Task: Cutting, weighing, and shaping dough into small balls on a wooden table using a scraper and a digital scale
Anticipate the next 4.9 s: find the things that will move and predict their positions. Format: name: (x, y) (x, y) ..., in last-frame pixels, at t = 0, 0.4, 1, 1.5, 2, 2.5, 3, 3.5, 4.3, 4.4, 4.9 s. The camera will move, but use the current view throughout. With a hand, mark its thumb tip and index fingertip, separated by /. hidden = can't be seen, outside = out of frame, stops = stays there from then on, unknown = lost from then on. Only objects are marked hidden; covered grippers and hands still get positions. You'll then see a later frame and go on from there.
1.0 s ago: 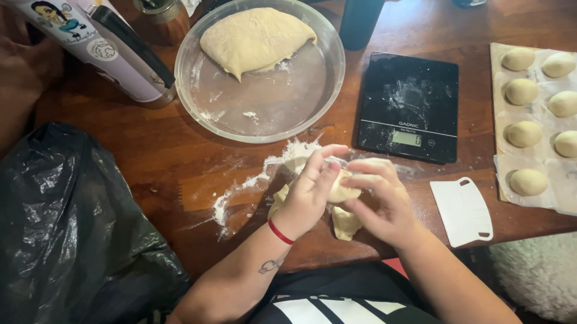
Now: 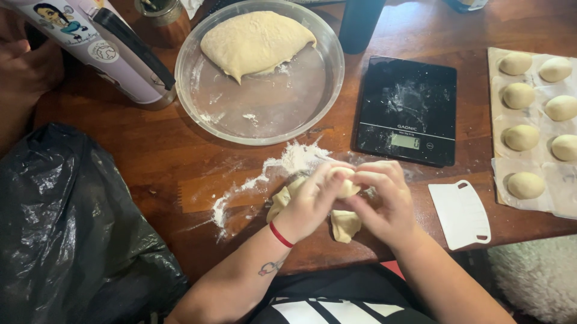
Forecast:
small dough piece: (343, 183) (343, 188) (343, 186) (339, 190) (344, 206) (414, 216) (411, 209) (400, 214) hidden hidden hidden
small dough piece: (345, 225) (345, 225) (345, 225) (345, 225) (345, 225) (345, 225) (346, 225) (348, 216) (327, 176) (324, 175) (318, 174)
left hand: (348, 175)/(356, 165) (341, 172)/(355, 170) (347, 175)/(361, 180) (339, 176)/(357, 188) (359, 211)/(372, 178) (325, 204)/(346, 158) (360, 217)/(358, 197) (349, 222)/(347, 211) (335, 175)/(324, 170) (333, 175)/(323, 169) (327, 174)/(318, 171)
right hand: (345, 195)/(352, 179) (349, 203)/(354, 184) (346, 202)/(350, 182) (355, 197)/(345, 186) (362, 201)/(340, 200) (412, 231)/(416, 208) (401, 211)/(401, 183) (383, 219)/(390, 187) (344, 242)/(348, 204) (355, 221)/(360, 187) (316, 237)/(324, 196)

